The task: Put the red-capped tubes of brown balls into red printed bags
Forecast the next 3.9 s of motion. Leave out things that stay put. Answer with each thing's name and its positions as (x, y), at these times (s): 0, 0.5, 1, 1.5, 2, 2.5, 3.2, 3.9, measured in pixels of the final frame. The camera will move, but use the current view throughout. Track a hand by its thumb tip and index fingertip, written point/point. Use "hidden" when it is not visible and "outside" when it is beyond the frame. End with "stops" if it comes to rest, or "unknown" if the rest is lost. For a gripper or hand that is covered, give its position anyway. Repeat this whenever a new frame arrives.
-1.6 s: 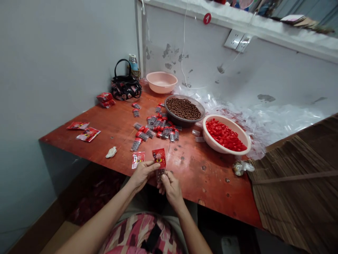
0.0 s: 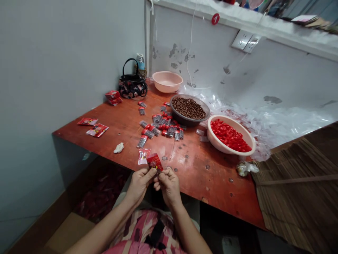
red printed bag: (154, 163) (112, 169) hidden hidden hidden hidden hidden hidden
red-capped tube of brown balls: (157, 169) (113, 170) hidden hidden hidden hidden hidden hidden
red printed bag: (144, 156) (144, 156) (145, 155) (147, 156) (165, 159) (155, 156) (144, 139) hidden
pile of red-capped tubes: (164, 127) (164, 127) (164, 127) (164, 127) (164, 127) (164, 127) (159, 129) (181, 144)
left hand: (155, 170)/(156, 177) (118, 175)/(128, 171) (146, 160)/(149, 155) (148, 159)/(148, 152) (162, 162)/(166, 156) (155, 154)/(158, 159) (143, 140)/(145, 137) (165, 138)/(166, 141)
right hand: (161, 173)/(163, 175) (151, 175)/(153, 174) (156, 170)/(156, 173) (156, 170)/(156, 173) (171, 160)/(173, 155) (159, 152)/(160, 149) (131, 105)/(136, 99) (168, 135)/(167, 129)

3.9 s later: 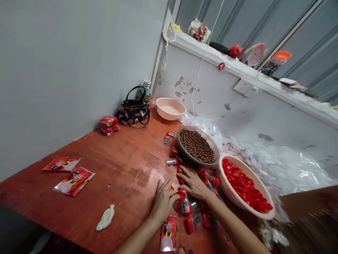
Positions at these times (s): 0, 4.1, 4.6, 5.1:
right hand: (180, 187)/(177, 174) outside outside outside

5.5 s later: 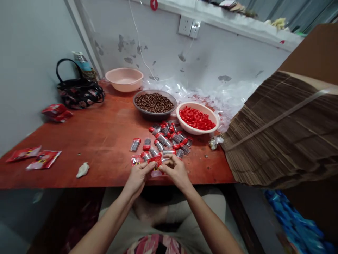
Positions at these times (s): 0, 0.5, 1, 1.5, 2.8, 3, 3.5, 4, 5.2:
red printed bag: (155, 165) (155, 181) (149, 174) (152, 167) (166, 157) (165, 158) (163, 159) (161, 161) (158, 163)
red-capped tube of brown balls: (179, 154) (179, 154) (179, 157) (168, 179) (168, 175) (169, 174) (165, 175) (165, 178) (162, 178)
left hand: (155, 164)/(158, 166) (155, 181)/(157, 182) (148, 171)/(149, 170) (149, 164)/(149, 162) (170, 164)/(170, 170) (168, 164)/(168, 169) (166, 166)/(165, 172) (165, 169)/(166, 176) (163, 170)/(169, 170)
right hand: (161, 166)/(164, 157) (162, 179)/(162, 173) (181, 156)/(176, 153) (170, 181)/(166, 179) (174, 170)/(168, 173) (172, 170)/(169, 171) (170, 169)/(166, 172) (170, 172)/(166, 178) (167, 178)/(166, 179)

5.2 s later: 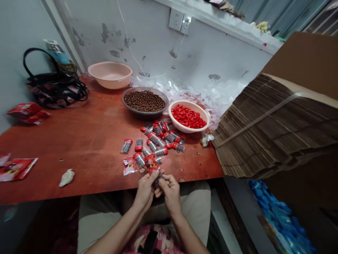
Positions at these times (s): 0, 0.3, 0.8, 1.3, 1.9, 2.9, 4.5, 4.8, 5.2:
red printed bag: (152, 164) (151, 163) (157, 166) (145, 175) hidden hidden hidden hidden hidden
red-capped tube of brown balls: (156, 179) (158, 176) (159, 174) (149, 180) hidden hidden hidden hidden hidden
red printed bag: (129, 166) (129, 166) (129, 166) (129, 166) (129, 166) hidden (136, 161) (138, 171) (135, 172)
red-capped tube of brown balls: (139, 160) (139, 160) (139, 160) (139, 160) (139, 160) (139, 160) (148, 159) (150, 158) (151, 169)
left hand: (157, 172)/(163, 171) (156, 169)/(160, 168) (161, 173)/(164, 177) (151, 181)/(153, 185) unknown
right hand: (161, 179)/(161, 179) (161, 183)/(161, 178) (163, 178)/(165, 177) (153, 181)/(156, 182) (135, 190)/(136, 192) (146, 193)/(146, 196) (138, 165)/(143, 161) (140, 167)/(145, 164) (150, 175)/(148, 175)

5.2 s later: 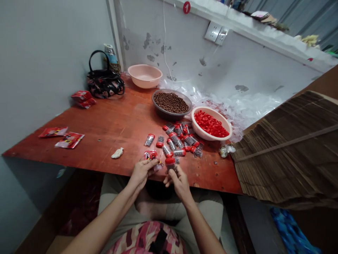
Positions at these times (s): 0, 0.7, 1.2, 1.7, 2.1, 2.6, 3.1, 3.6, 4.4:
red printed bag: (156, 164) (164, 160) (168, 158) (166, 157) (165, 158) (118, 175) hidden hidden hidden
red-capped tube of brown balls: (171, 166) (169, 172) (170, 173) (170, 170) (169, 168) (121, 179) hidden hidden hidden
red printed bag: (150, 155) (150, 155) (150, 155) (150, 155) (150, 155) (150, 155) (151, 156) (153, 158) (158, 174)
left hand: (157, 160)/(158, 162) (165, 158)/(165, 160) (171, 164)/(171, 168) (171, 164)/(170, 169) (171, 166)/(171, 170) (121, 183)/(131, 177) (152, 161)/(152, 154) (153, 162)/(157, 158) (158, 177)/(159, 179)
right hand: (171, 170)/(169, 170) (170, 176)/(167, 178) (171, 175)/(168, 176) (173, 173)/(170, 171) (174, 174)/(173, 173) (158, 181)/(160, 173) (165, 175)/(164, 177) (164, 166)/(164, 164) (166, 171)/(165, 165)

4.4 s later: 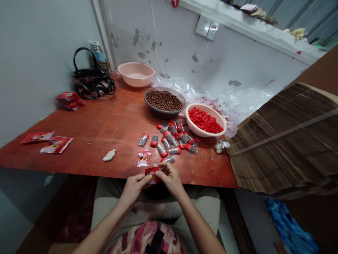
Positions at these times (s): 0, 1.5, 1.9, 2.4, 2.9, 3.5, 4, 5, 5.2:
red printed bag: (152, 174) (162, 157) (163, 157) (160, 154) (162, 160) hidden hidden hidden hidden
red-capped tube of brown balls: (167, 161) (166, 173) (165, 171) (163, 169) (164, 170) hidden hidden hidden hidden
red printed bag: (144, 158) (144, 158) (144, 158) (144, 158) (144, 158) (144, 158) (145, 157) (131, 169) (128, 170)
left hand: (152, 178)/(153, 179) (164, 162)/(164, 163) (165, 165)/(163, 170) (162, 161)/(163, 164) (164, 166)/(164, 174) (106, 191)/(120, 181) (144, 163)/(146, 157) (132, 170)/(134, 173) (128, 168)/(129, 172)
right hand: (160, 171)/(159, 165) (166, 176)/(164, 175) (167, 173)/(164, 176) (168, 172)/(164, 171) (168, 171)/(166, 174) (163, 170)/(162, 174) (159, 171)/(157, 176) (138, 140)/(143, 141) (140, 141)/(144, 142)

